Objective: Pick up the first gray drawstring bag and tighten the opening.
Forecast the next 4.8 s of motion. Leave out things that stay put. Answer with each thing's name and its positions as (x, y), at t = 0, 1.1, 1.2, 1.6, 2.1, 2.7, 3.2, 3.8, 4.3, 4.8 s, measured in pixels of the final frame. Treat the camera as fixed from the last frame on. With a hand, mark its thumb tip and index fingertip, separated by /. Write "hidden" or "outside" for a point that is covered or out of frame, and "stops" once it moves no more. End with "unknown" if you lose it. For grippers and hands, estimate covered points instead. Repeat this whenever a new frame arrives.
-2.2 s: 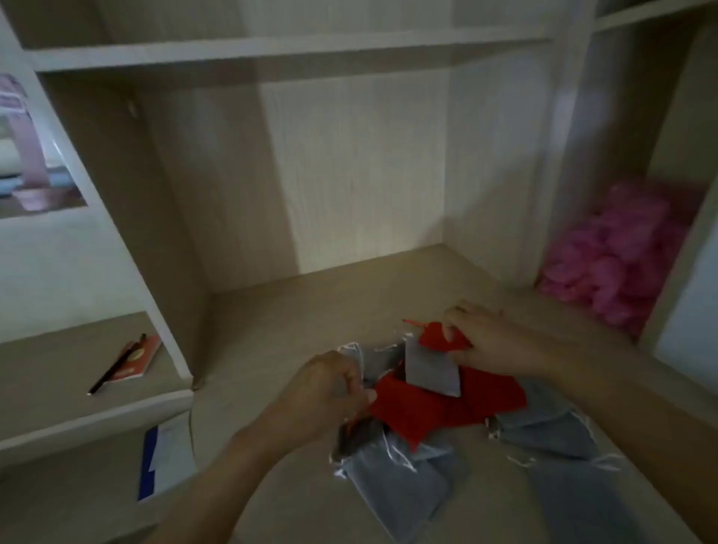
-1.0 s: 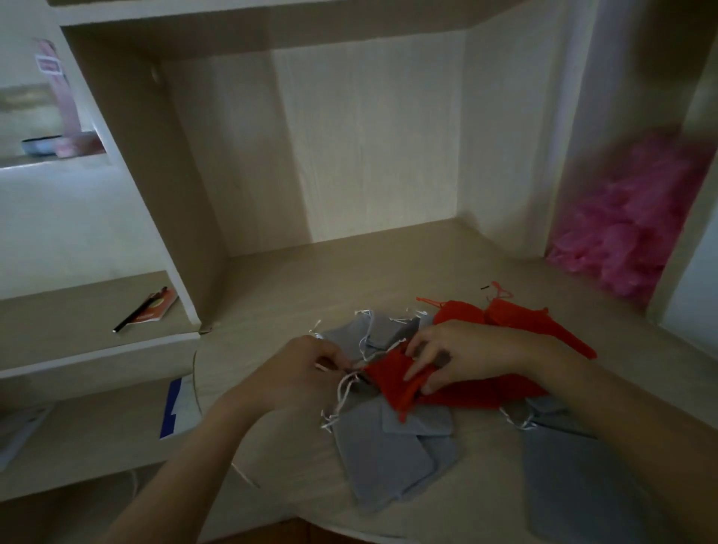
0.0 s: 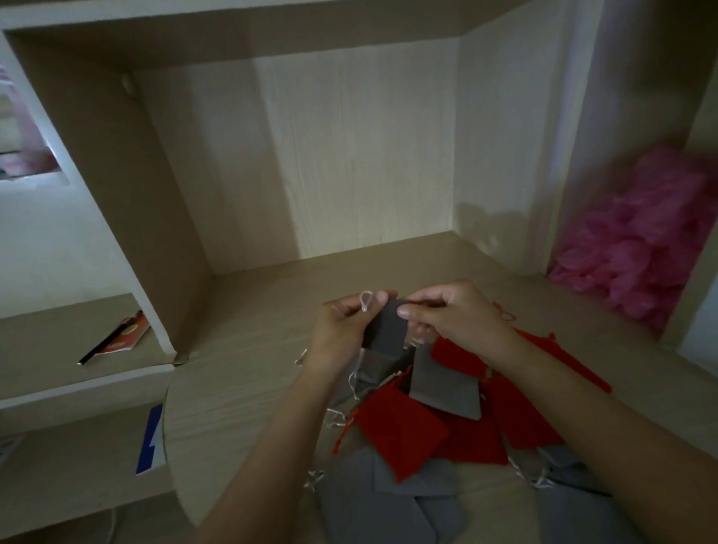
small dark gray drawstring bag: (386, 329) (375, 337) (373, 336) (346, 337) (349, 347) (378, 380) (383, 377) (390, 375) (373, 373) (378, 380)
left hand: (382, 295)/(394, 297) (312, 307)/(310, 315) (314, 309)/(307, 314) (283, 299)/(289, 296) (294, 295)/(306, 295) (394, 337)/(381, 354) (401, 360)/(413, 340) (408, 366)/(421, 343) (365, 309)/(383, 314) (393, 331)/(392, 356)
right hand: (399, 310)/(395, 307) (401, 301)/(436, 329) (402, 299)/(435, 329) (391, 313)/(420, 342) (390, 309)/(399, 338) (381, 331)/(379, 326) (388, 332)/(409, 312) (393, 321)/(406, 312) (383, 382)/(385, 371) (399, 337)/(398, 332)

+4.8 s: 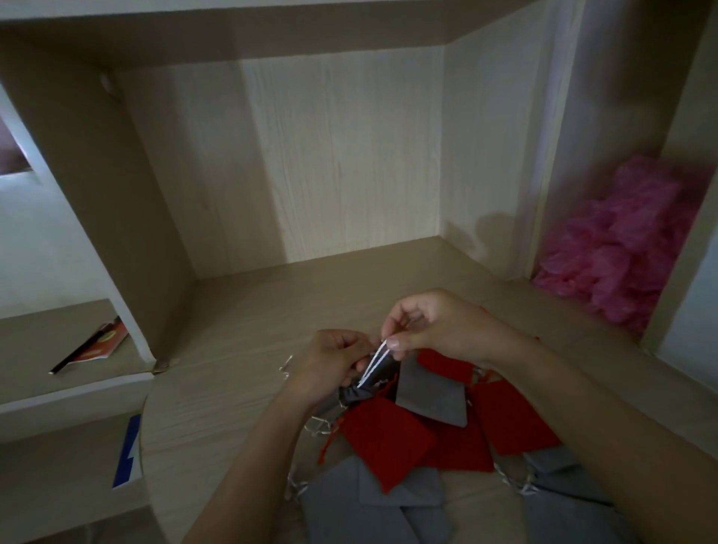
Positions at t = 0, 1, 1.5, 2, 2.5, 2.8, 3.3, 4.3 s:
small dark gray drawstring bag: (363, 387) (398, 352) (379, 372) (385, 351) (377, 321) (382, 320) (397, 369) (383, 366)
left hand: (379, 337)/(377, 363) (369, 336)/(376, 327) (374, 329)/(373, 324) (365, 319)/(367, 318) (343, 310)/(355, 312) (349, 312)/(355, 316) (378, 359)/(376, 355) (379, 334)/(372, 348)
right hand: (384, 343)/(384, 338) (377, 326)/(378, 333) (374, 335)/(369, 313) (388, 301)/(382, 301) (400, 295)/(403, 299) (406, 291)/(407, 297) (406, 354)/(406, 351) (396, 330)/(400, 336)

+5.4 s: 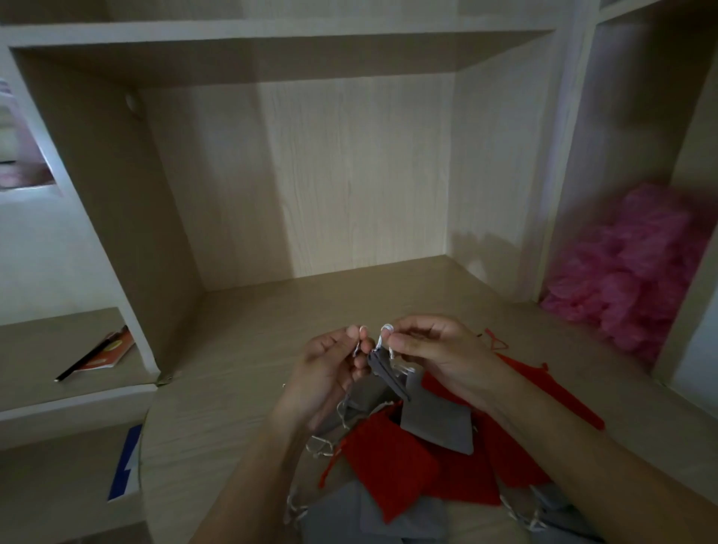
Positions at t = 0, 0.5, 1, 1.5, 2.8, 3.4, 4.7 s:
small dark gray drawstring bag: (388, 376) (399, 376) (396, 374) (394, 366) (401, 379) (404, 380) (400, 386)
left hand: (358, 327)/(371, 345) (369, 335)/(378, 343) (373, 352)/(380, 333) (375, 348)/(383, 327) (382, 334)/(387, 353) (379, 332)/(388, 345) (372, 329)/(383, 349)
right hand: (387, 341)/(381, 339) (377, 344)/(374, 336) (380, 343)/(379, 345) (381, 335)/(375, 332) (377, 355)/(387, 340) (376, 350)/(386, 348) (374, 350)/(377, 355)

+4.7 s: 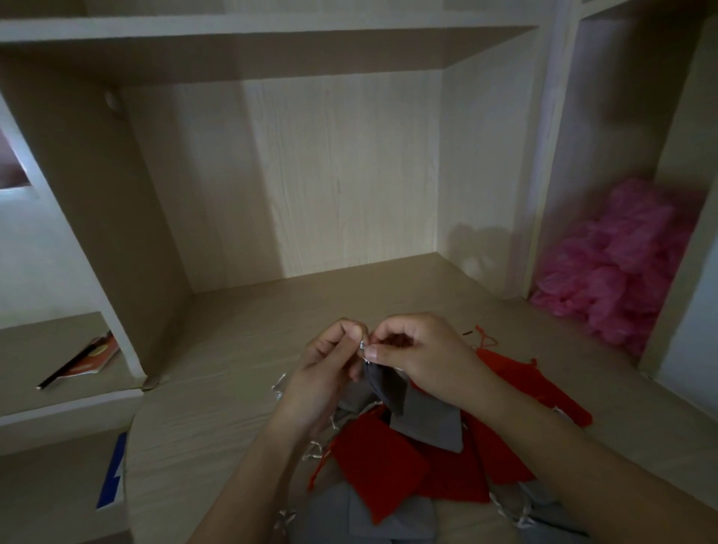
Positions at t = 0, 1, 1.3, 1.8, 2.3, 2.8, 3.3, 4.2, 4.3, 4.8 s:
small dark gray drawstring bag: (387, 386) (377, 395) (379, 400) (386, 385) (381, 382) (379, 368) (363, 376) (353, 375) (355, 374) (387, 349)
left hand: (358, 329)/(369, 348) (361, 361)/(368, 353) (365, 362)/(370, 356) (369, 352)/(363, 355) (363, 344)/(359, 349) (375, 335)/(368, 332) (365, 339)/(361, 334) (358, 329)/(357, 322) (360, 330)/(361, 329) (362, 324)/(358, 333)
right hand: (361, 350)/(364, 355) (363, 357)/(364, 362) (363, 360)/(366, 366) (372, 342)/(373, 354) (375, 350)/(375, 339) (374, 341)/(371, 332) (366, 339)/(366, 338) (367, 338)/(363, 334) (367, 338)/(364, 335) (388, 325)/(389, 328)

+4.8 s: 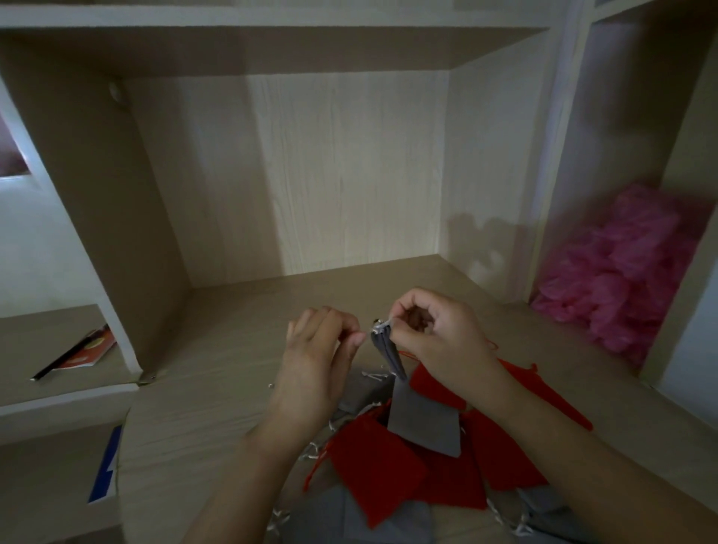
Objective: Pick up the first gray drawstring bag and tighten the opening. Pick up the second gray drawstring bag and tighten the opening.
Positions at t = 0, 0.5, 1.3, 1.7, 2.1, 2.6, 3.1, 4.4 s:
small dark gray drawstring bag: (388, 351) (383, 344) (356, 336) (248, 319) (230, 312) (230, 309) (236, 314) (236, 314)
gray drawstring bag: (363, 390) (363, 390) (363, 390) (363, 390) (363, 390) (363, 390) (363, 390) (334, 299)
left hand: (363, 324)/(358, 334) (376, 336)/(379, 345) (348, 342)/(349, 334) (239, 322)/(239, 320) (222, 309)/(219, 312) (214, 307)/(214, 320) (358, 376)/(344, 384) (347, 342)/(349, 344)
right hand: (389, 326)/(390, 329) (389, 318)/(389, 323) (359, 307)/(360, 310) (340, 328)/(340, 327) (339, 351)/(339, 346) (346, 342)/(345, 350) (354, 352)/(348, 357) (348, 322)/(342, 317)

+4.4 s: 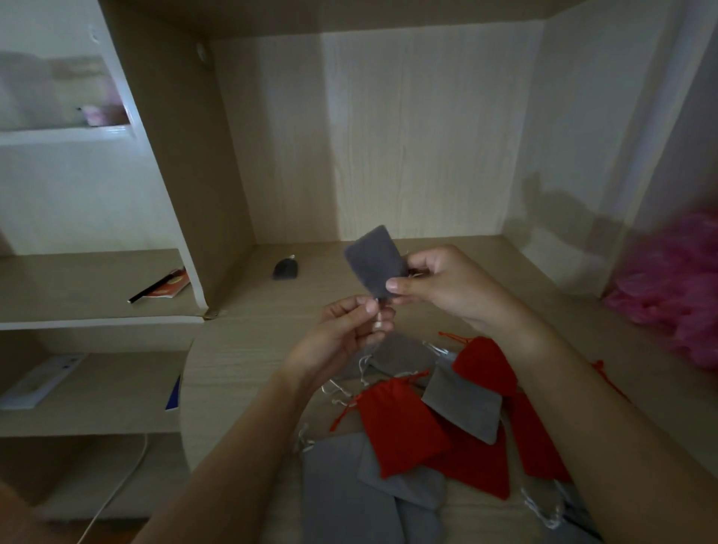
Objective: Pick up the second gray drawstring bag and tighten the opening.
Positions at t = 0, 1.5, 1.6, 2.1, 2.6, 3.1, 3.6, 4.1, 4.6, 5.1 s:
gray drawstring bag: (376, 261) (442, 303) (447, 307) (441, 297) (410, 293) (384, 345) (388, 345) (389, 339) (392, 340) (390, 346)
left hand: (383, 306)/(387, 308) (365, 282)/(417, 325) (370, 274)/(431, 321) (400, 319)/(416, 317) (351, 294)/(331, 310) (377, 292)/(388, 283) (371, 294)/(386, 292) (362, 286)/(379, 299) (365, 283)/(374, 309) (375, 298)/(369, 296)
right hand: (387, 286)/(382, 280) (453, 238)/(444, 257) (429, 250)/(421, 269) (441, 230)/(432, 245) (442, 229)/(451, 249) (371, 286)/(373, 274) (372, 288)/(373, 277) (374, 299)/(366, 278) (371, 300)/(375, 309) (380, 293)/(376, 294)

